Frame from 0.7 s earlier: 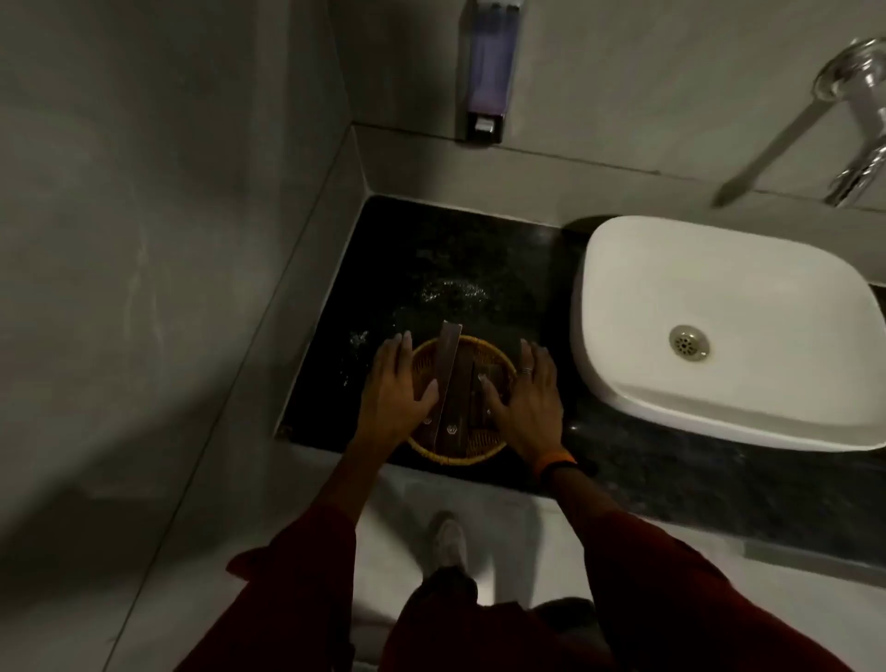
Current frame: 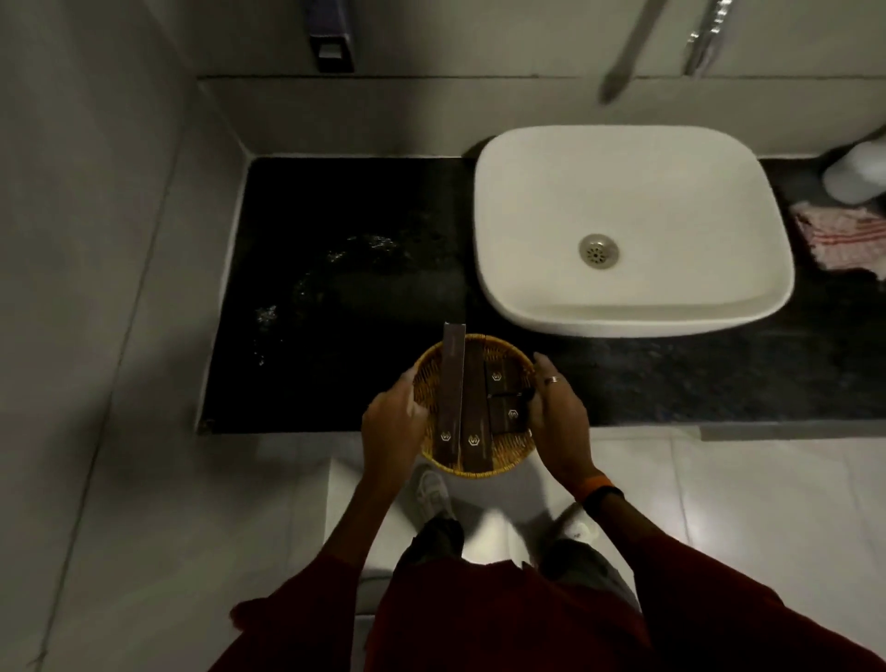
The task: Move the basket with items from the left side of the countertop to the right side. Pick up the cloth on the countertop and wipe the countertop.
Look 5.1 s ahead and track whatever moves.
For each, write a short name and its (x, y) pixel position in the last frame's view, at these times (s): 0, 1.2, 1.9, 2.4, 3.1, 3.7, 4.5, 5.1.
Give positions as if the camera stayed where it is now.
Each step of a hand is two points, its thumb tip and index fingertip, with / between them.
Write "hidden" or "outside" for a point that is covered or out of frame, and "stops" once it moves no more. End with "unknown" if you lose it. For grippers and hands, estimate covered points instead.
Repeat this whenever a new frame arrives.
round wicker basket with toiletries: (475, 406) (793, 349) (779, 358) stops
red and white checked cloth: (847, 240) (847, 240) (850, 237) (884, 237) (442, 362) (416, 287) (321, 241) (305, 280)
left hand: (414, 399)/(413, 371) (823, 343)/(798, 303) (823, 226)/(804, 213) (845, 230)/(851, 203) (414, 360)/(392, 321) (380, 351)/(356, 322) (353, 316)/(337, 286) (347, 270)/(308, 234)
right hand: (536, 388)/(540, 356) outside (870, 229)/(865, 234) outside/(880, 226) (473, 364)/(477, 330) (386, 301)/(434, 267) (367, 300)/(403, 256) (377, 316)/(420, 271)

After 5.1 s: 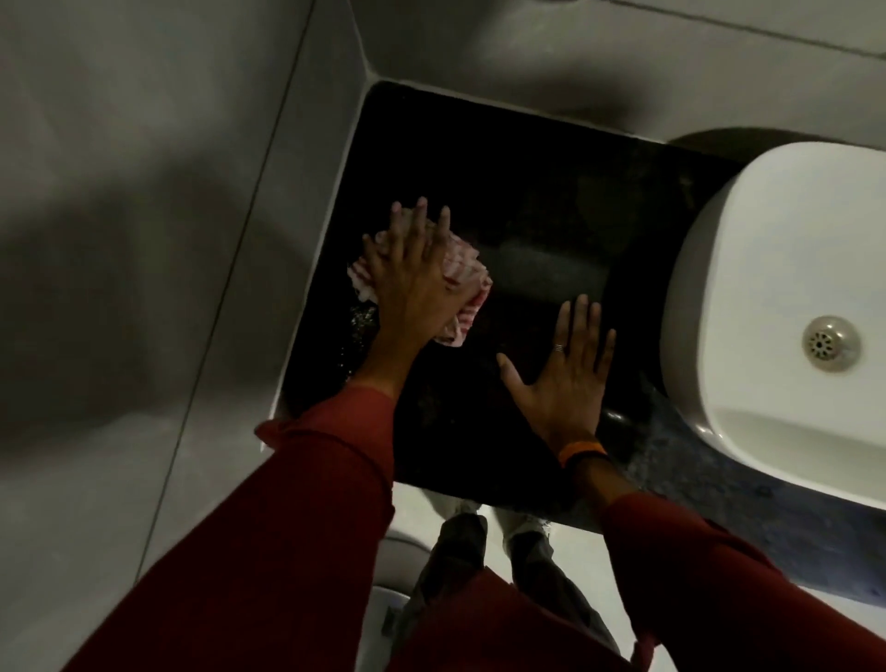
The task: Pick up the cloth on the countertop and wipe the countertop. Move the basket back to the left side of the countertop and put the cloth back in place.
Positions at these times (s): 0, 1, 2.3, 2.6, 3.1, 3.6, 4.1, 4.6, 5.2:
round wicker basket with toiletries: outside outside outside outside outside outside outside (759, 565) (491, 398)
red and white checked cloth: (424, 281) (394, 439) (498, 364) (507, 249) (521, 274) stops
left hand: (480, 280)/(439, 216) (359, 370)/(310, 351) (422, 363)/(412, 318) (429, 365)/(410, 319) (507, 431)/(483, 370) outside outside (744, 572)/(739, 523) (423, 404)/(409, 351)
right hand: (505, 354)/(576, 307) (357, 491)/(353, 437) (459, 376)/(465, 324) (476, 261)/(481, 214) (549, 489)/(588, 435) outside outside outside (564, 420)/(567, 398)

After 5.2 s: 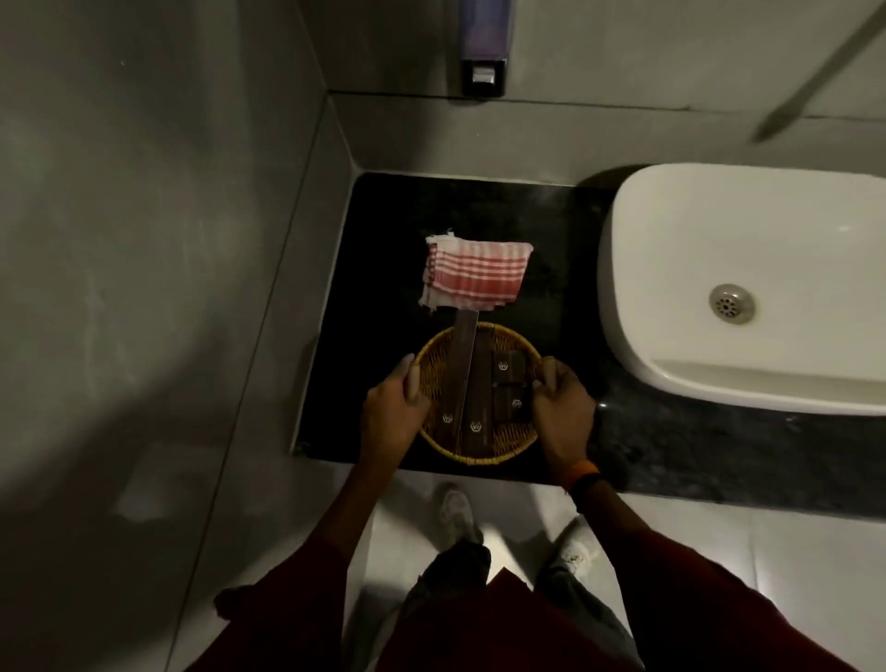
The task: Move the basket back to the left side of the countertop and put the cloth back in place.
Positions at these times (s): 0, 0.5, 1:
red and white checked cloth: (475, 273) (473, 275) (673, 222)
left hand: (422, 392)/(406, 354) (453, 260)/(435, 265) (633, 202)/(640, 209)
right hand: (535, 386)/(535, 370) (493, 263)/(511, 270) (721, 209)/(704, 215)

